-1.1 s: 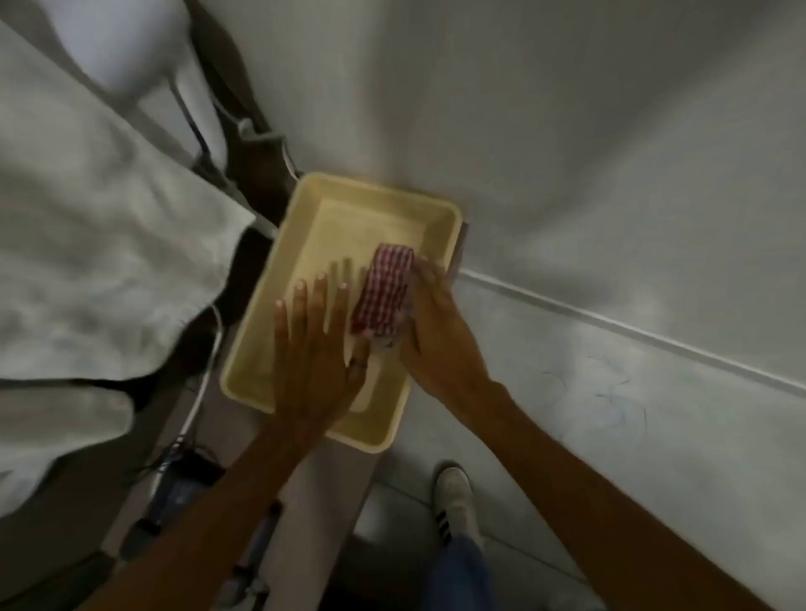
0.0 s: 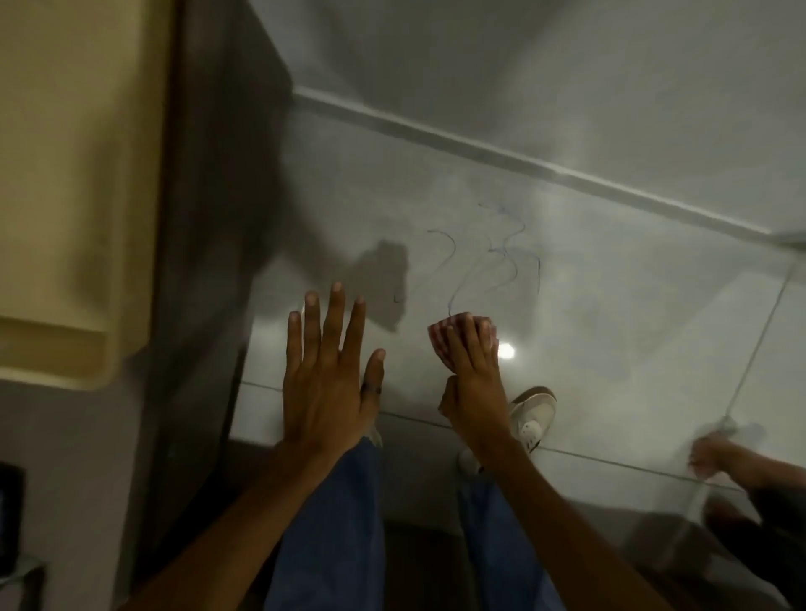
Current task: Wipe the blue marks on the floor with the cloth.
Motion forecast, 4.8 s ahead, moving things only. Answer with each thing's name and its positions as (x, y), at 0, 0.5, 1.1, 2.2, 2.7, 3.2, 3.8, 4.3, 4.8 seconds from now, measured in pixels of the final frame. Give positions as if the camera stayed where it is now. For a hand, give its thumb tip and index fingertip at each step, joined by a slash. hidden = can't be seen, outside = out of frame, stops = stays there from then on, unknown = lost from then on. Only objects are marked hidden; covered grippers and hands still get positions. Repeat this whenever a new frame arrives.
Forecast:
red and white checkered cloth: (461, 343) (513, 327) (537, 254) (500, 280) (465, 304) (486, 230) (448, 267) (414, 274) (409, 308)
left hand: (380, 349)/(353, 291) (396, 270)/(387, 237) (393, 254)/(388, 221) stops
right hand: (460, 379)/(460, 323) (492, 346)/(517, 312) (524, 251)/(544, 228) (484, 276)/(502, 253) (449, 304)/(466, 281) (473, 224)/(495, 201) (433, 273)/(441, 241) (396, 277)/(412, 250) (401, 323)/(393, 293)

